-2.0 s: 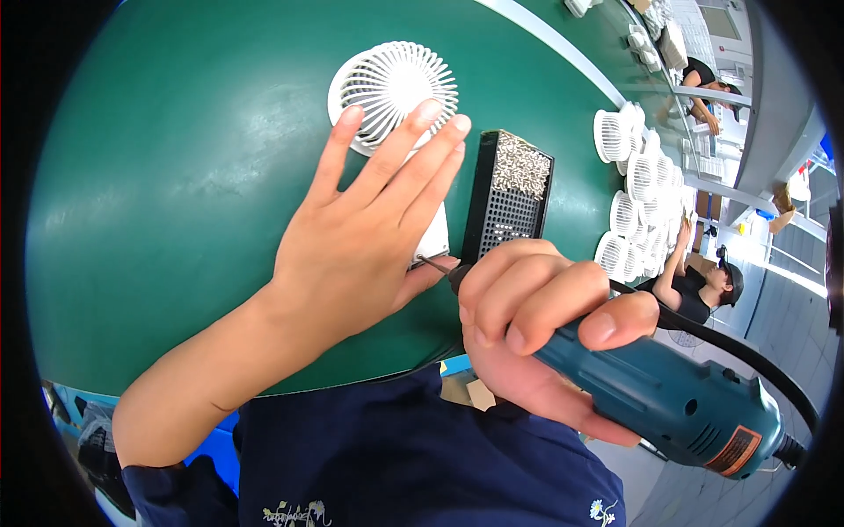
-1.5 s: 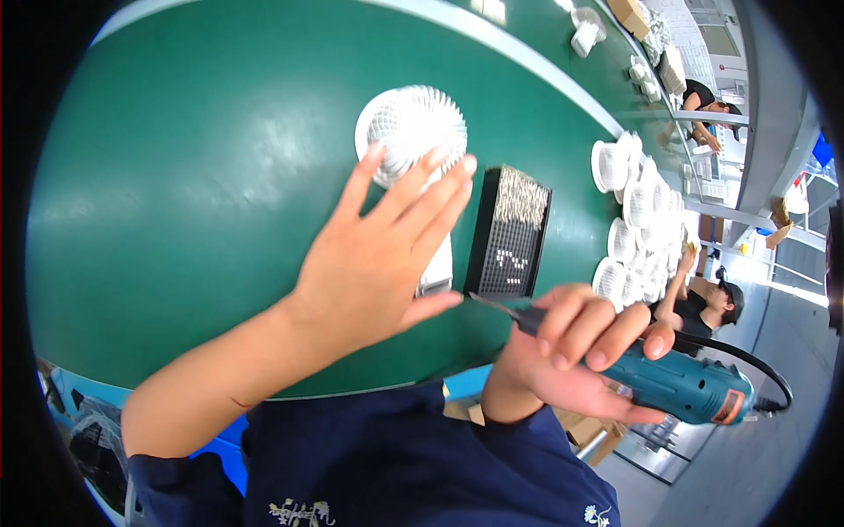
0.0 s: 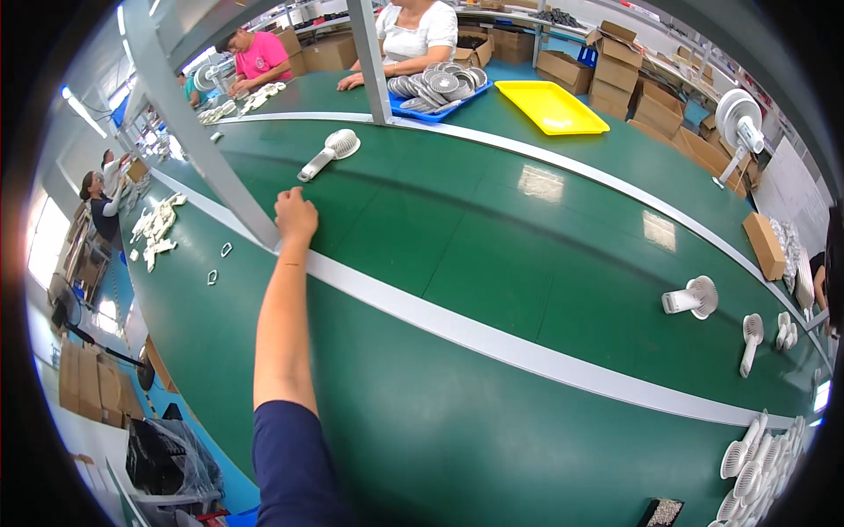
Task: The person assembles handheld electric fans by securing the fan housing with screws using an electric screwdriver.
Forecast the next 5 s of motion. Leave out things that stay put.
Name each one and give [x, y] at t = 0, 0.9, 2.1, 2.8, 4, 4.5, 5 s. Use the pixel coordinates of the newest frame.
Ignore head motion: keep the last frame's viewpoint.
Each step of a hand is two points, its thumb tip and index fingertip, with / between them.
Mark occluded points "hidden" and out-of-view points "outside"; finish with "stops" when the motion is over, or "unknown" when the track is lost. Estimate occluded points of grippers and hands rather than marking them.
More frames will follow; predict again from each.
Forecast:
white handheld fan: [331, 153] [361, 219] [633, 501] stops
left hand: [308, 203]/[298, 188] [379, 252]/[376, 249] outside/[624, 511] outside/[628, 517] outside/[629, 525] outside/[630, 525] outside/[631, 525]

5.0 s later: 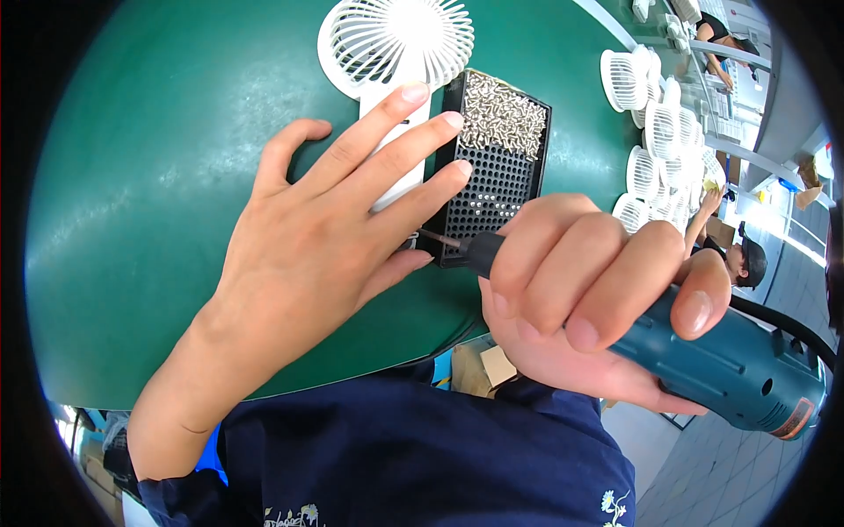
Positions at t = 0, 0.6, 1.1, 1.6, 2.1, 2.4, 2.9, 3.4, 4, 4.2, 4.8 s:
teal electric screwdriver: [686, 345] [660, 225] [660, 220] [683, 293] [684, 271] [677, 282] [686, 302] [684, 297] [692, 367] [691, 360] [683, 395]
left hand: [399, 256]/[454, 177] [395, 258]/[450, 178] [398, 261]/[452, 179] [400, 258]/[456, 178] [402, 258]/[456, 176] [397, 241]/[419, 201] [390, 230]/[401, 227] [385, 234]/[397, 228] [390, 230]/[399, 223] [394, 229]/[399, 222] [394, 231]/[408, 222]
right hand: [710, 417]/[723, 322] [726, 276]/[697, 184] [720, 266]/[683, 176] [725, 359]/[715, 265] [725, 336]/[708, 227] [724, 353]/[708, 239] [722, 366]/[716, 274] [714, 371]/[709, 265] [701, 440]/[707, 337] [699, 432]/[702, 318] [669, 463]/[658, 354]

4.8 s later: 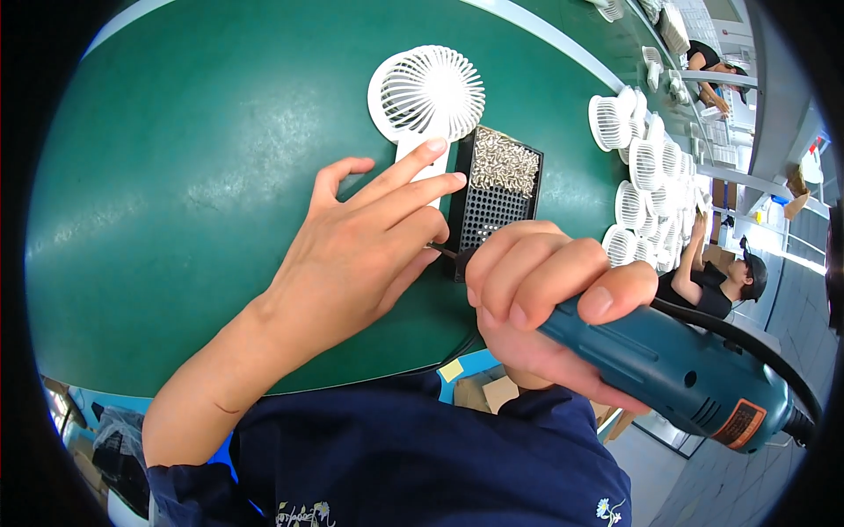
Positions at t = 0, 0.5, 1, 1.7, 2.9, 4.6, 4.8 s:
teal electric screwdriver: [640, 353] [662, 301] [665, 288] [682, 347] [673, 304] [444, 231] [367, 282]
white handheld fan: [423, 137] [421, 137] [419, 138] [425, 138] [424, 136] outside outside
right hand: [647, 424]/[604, 312] [672, 370]/[646, 254] [669, 357]/[634, 240] [689, 428]/[652, 270] [681, 358]/[657, 259] [463, 332]/[361, 237] [361, 375]/[318, 238]

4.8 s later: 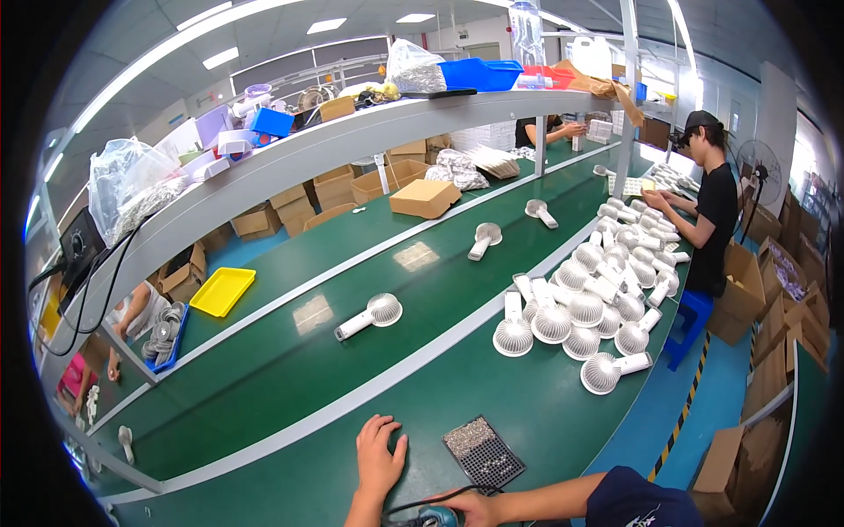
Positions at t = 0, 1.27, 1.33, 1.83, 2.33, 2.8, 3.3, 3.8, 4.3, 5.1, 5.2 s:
teal electric screwdriver: [438, 518] [477, 503] [474, 508] [477, 492] [509, 486] [475, 484] [476, 484] [486, 486] [495, 484] stops
left hand: [405, 440]/[398, 428] [412, 431]/[402, 421] [410, 430]/[402, 419] [413, 432]/[405, 421] [412, 430]/[405, 420] [410, 431]/[403, 421] [411, 431]/[403, 421] [409, 431]/[402, 420] [411, 431]/[403, 421] [430, 424]/[418, 413] [428, 424]/[417, 412]
right hand: outside/[414, 513] outside/[436, 504] outside/[428, 508] outside/[445, 492] [536, 517]/[483, 480] [480, 526]/[444, 483] [491, 523]/[448, 480] [498, 525]/[460, 476] [520, 521]/[467, 478] [491, 514]/[474, 473] [485, 518]/[470, 474]

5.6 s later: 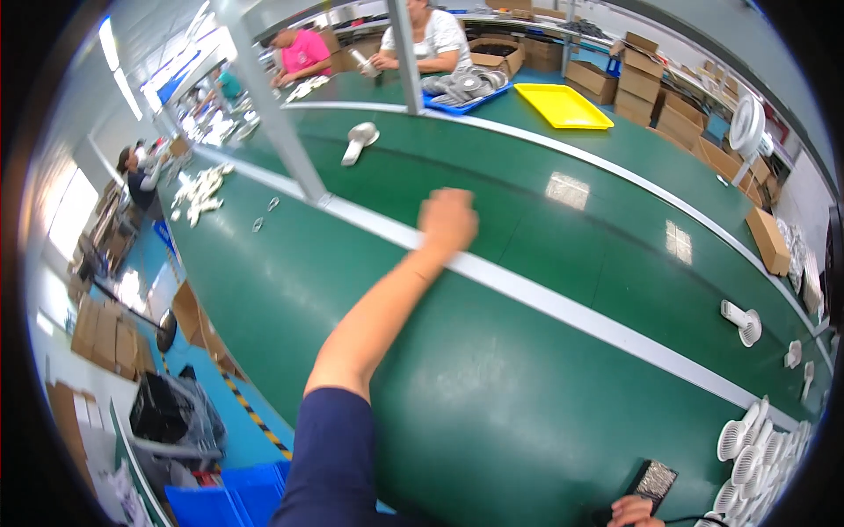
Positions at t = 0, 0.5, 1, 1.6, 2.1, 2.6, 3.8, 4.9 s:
teal electric screwdriver: [607, 516] outside outside outside outside outside outside outside
white handheld fan: [359, 141] [374, 155] [514, 298] [637, 473] [636, 472] [630, 468] [627, 466] hidden
left hand: [462, 216]/[460, 201] [355, 180]/[350, 176] [468, 337]/[469, 331] [570, 519]/[602, 505] stops
right hand: outside/[642, 522] outside outside unknown

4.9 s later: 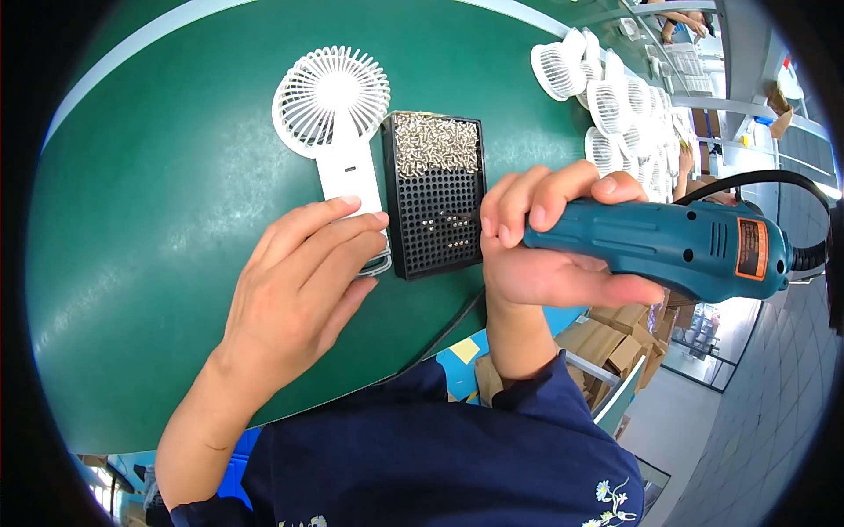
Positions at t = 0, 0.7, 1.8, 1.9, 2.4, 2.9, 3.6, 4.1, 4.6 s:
teal electric screwdriver: [646, 244] [604, 414] [678, 189] [650, 167] [632, 164] [566, 105] [513, 64] [486, 63] [509, 69]
white handheld fan: hidden [356, 139] [346, 147] [346, 144] outside stops
right hand: [650, 328]/[612, 182] [599, 494]/[588, 350] [709, 269]/[690, 145] [695, 217]/[657, 129] [655, 196]/[612, 138] [587, 115]/[544, 96] [538, 54]/[494, 56] [515, 49]/[469, 55] [529, 60]/[484, 60]

